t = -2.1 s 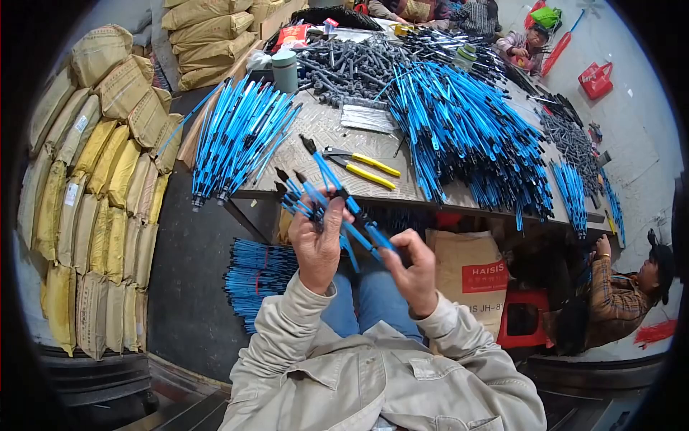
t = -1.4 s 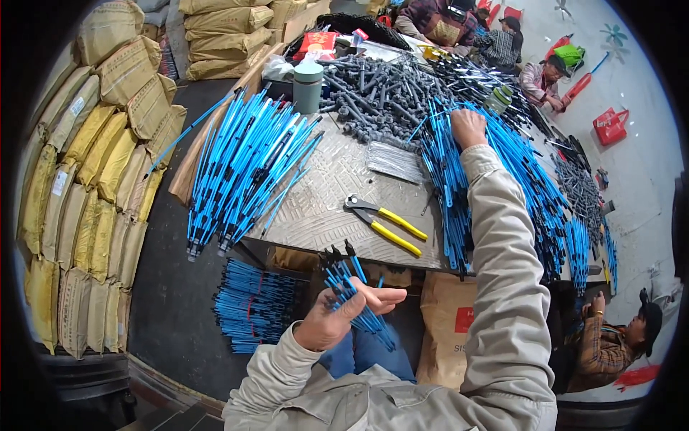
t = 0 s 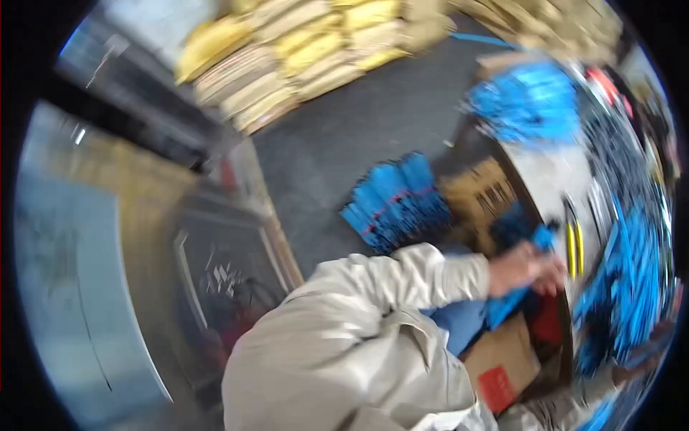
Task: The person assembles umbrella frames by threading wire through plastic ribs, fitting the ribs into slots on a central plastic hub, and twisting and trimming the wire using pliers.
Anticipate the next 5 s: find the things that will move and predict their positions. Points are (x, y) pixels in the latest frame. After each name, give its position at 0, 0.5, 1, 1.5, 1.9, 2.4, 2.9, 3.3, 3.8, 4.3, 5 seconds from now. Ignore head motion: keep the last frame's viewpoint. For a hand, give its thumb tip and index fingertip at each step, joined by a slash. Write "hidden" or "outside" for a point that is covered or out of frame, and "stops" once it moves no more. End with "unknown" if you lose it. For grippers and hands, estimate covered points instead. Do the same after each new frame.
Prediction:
bundle of blue umbrella ribs: (523, 275) (535, 258) (525, 251) (530, 275) (520, 254) (526, 251) (527, 250) (518, 245) (527, 241) (520, 252) (519, 263)
blue folding umbrella rib: hidden (543, 292) (535, 265) hidden hidden hidden hidden hidden hidden hidden hidden
blue folding umbrella rib: hidden hidden hidden hidden (628, 290) (529, 272) (520, 272) hidden hidden hidden hidden
blue folding umbrella rib: hidden hidden (633, 244) (633, 244) (633, 244) (633, 244) (633, 244) (630, 231) (604, 259) (556, 250) (544, 255)
left hand: (558, 256)/(562, 273) (553, 242)/(557, 249) (543, 224)/(544, 226) (537, 267)/(540, 273) (539, 234)/(542, 238) (544, 232)/(554, 232) (539, 248)/(544, 237) (533, 233)/(534, 224) (543, 228)/(550, 217) (541, 247)/(550, 226) (536, 250)/(542, 233)
right hand: (615, 257)/(607, 254) (534, 319)/(523, 323) (600, 314)/(595, 308) (647, 273)/(650, 281) (598, 343)/(610, 328) (506, 337)/(493, 330) (603, 317)/(596, 312) (629, 256)/(633, 262) (570, 310)/(568, 305) (528, 308)/(534, 310) (510, 303)/(513, 314)

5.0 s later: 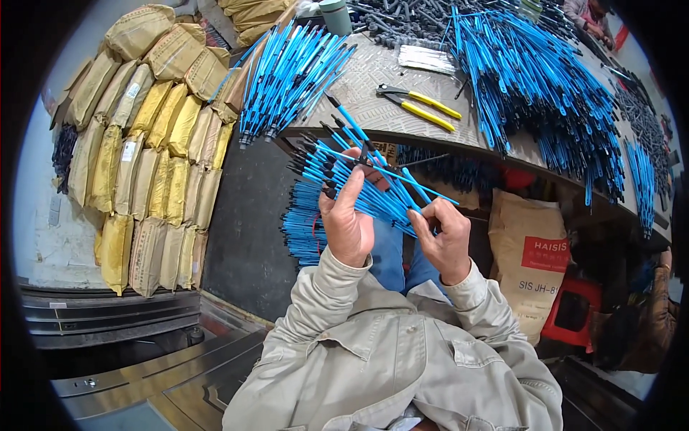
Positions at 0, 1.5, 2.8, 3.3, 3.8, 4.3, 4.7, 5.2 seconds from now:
bundle of blue umbrella ribs: (361, 192) (385, 195) (427, 202) (400, 173) (361, 240) (397, 138) (397, 121) (391, 118)
blue folding umbrella rib: (379, 159) (407, 162) hidden hidden hidden hidden hidden hidden
left hand: (356, 170)/(354, 151) (404, 191)/(404, 171) (441, 230)/(447, 210) (439, 185)/(445, 164) (405, 257)/(417, 231) (414, 170)/(422, 161) (412, 133)/(419, 130) (402, 126)/(413, 123)
right hand: (411, 216)/(424, 220) (423, 213)/(425, 203) (427, 214)/(421, 195) (451, 200)/(386, 210) (469, 215)/(387, 184) (458, 70)/(426, 75) (428, 58)/(428, 59) (424, 52)/(420, 50)

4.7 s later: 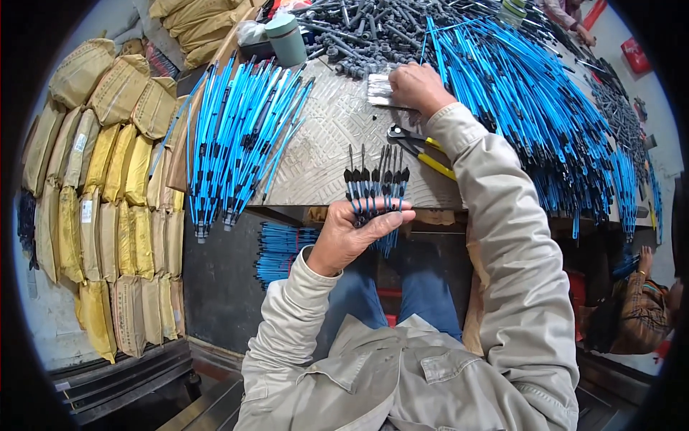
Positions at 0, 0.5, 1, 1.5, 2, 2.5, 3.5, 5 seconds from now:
thin metal wire: hidden (397, 99) (418, 195) (409, 197) (405, 193) (406, 193) (396, 194) (389, 200)
left hand: (397, 218)/(403, 206) (385, 211)/(395, 198) stops
right hand: (399, 87)/(399, 86) (406, 99)/(400, 96) (447, 212)/(435, 192) (444, 215)/(430, 191) (440, 218)/(431, 187) (444, 213)/(429, 189) (430, 208)/(418, 187) (425, 208)/(411, 194)

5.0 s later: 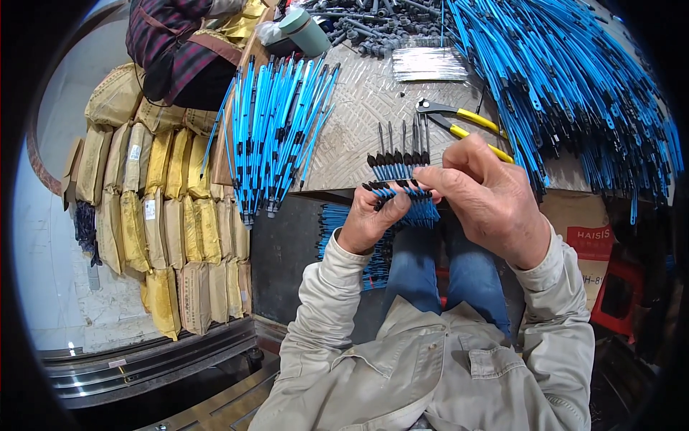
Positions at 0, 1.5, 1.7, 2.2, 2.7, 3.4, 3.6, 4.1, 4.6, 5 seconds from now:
thin metal wire: (405, 180) (407, 185) (405, 186) hidden hidden (412, 188) (407, 182) (404, 186) (399, 191) (399, 193)
thin metal wire: hidden hidden hidden hidden (410, 35) (437, 134) (431, 138) (420, 144) (416, 152) (419, 156)
left hand: (408, 195)/(426, 187) (418, 212)/(431, 195) (433, 218)/(437, 195) (432, 207)/(437, 186) (431, 204)/(438, 190) (428, 203)/(434, 190) (427, 204)/(430, 198) (421, 204)/(431, 192) (420, 209)/(428, 195) (421, 213)/(429, 196)
right hand: (448, 187)/(426, 172) (443, 185)/(428, 174) (431, 184)/(415, 175) (421, 59)/(425, 56) (415, 29)/(421, 29) (471, 146)/(445, 134) (470, 147)/(443, 134) (457, 147)/(433, 137) (442, 153)/(435, 144) (442, 160)/(438, 152)

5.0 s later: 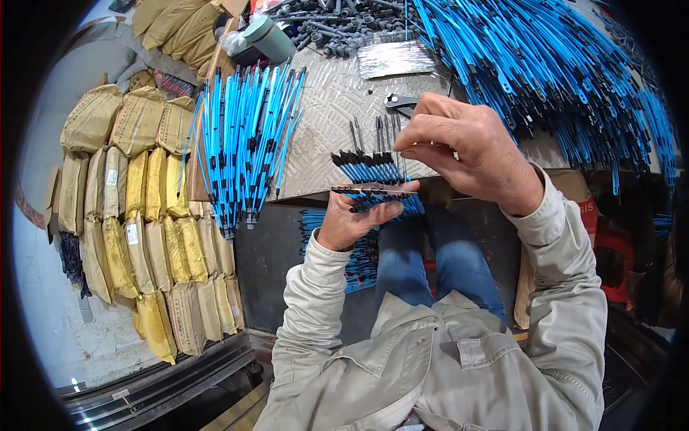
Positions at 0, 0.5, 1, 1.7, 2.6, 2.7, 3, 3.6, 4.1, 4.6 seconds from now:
bundle of blue umbrella ribs: (372, 178) (379, 180) (373, 180) (373, 184) (371, 192) (371, 193) (368, 194) (369, 192) (373, 196) (369, 198)
thin metal wire: (375, 191) (385, 194) (383, 195) (378, 200) (377, 207) (377, 207) (369, 209) (373, 213) (373, 219) (367, 216)
thin metal wire: (390, 152) (386, 155) (375, 158) (372, 162) hidden hidden hidden hidden hidden hidden
left hand: (398, 208)/(405, 191) (405, 209)/(411, 192) (402, 213)/(409, 193) (405, 219)/(409, 200) (405, 223)/(408, 201) (406, 223)/(408, 201) (403, 227)/(406, 204) stops
right hand: (414, 153)/(409, 145) (407, 160)/(399, 144) (387, 167)/(372, 150) (370, 172)/(369, 157) (359, 177)/(359, 162) (358, 180)/(359, 164) (352, 196)/(355, 174) (355, 192)/(357, 177) (354, 206)/(360, 186) (356, 198)/(352, 183)

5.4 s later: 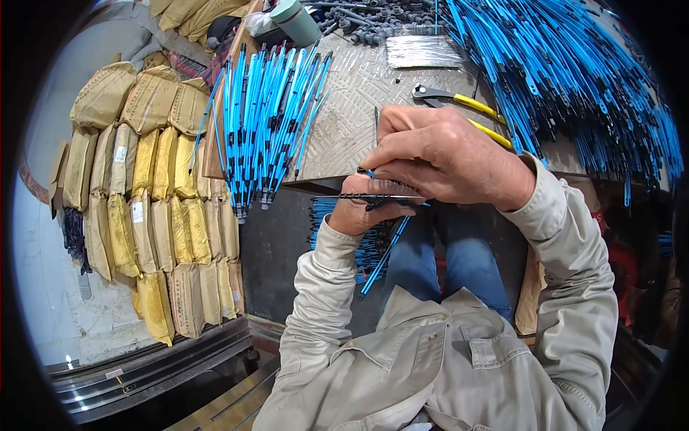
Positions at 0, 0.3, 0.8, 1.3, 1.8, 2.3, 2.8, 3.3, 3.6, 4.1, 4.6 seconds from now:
bundle of blue umbrella ribs: (388, 185) (389, 184) (403, 174) (403, 169) (404, 191) (401, 191) (410, 200) (412, 193) (413, 195) (407, 199) (390, 201)
thin metal wire: (382, 197) (380, 199) (386, 194) (384, 192) (393, 231) (388, 206) (412, 206) (422, 222) (427, 226) (411, 239) (384, 252)
thin metal wire: hidden hidden (404, 158) (391, 154) (413, 200) (398, 187) (414, 190) (417, 204) (422, 210) (405, 224) (384, 247)
thin metal wire: hidden hidden hidden hidden hidden hidden hidden hidden (404, 59) (422, 114) (409, 121)
left hand: (411, 217)/(418, 197) (412, 213)/(414, 186) (419, 211)/(431, 190) (419, 207)/(432, 189) (423, 239)/(435, 204) (388, 246)/(398, 194) (390, 222)/(404, 158) (397, 175)/(425, 152) (395, 200)/(419, 153) (394, 175)/(419, 154) (385, 182)/(407, 162)
right hand: (387, 174)/(376, 164) (377, 179)/(381, 161) (445, 163)/(457, 156) (428, 165)/(402, 129) (402, 172)/(381, 140) (394, 156)/(377, 125) (394, 138)/(386, 115) (431, 44)/(433, 44) (413, 63)/(411, 59) (443, 120)/(434, 114) (435, 124)/(423, 120)

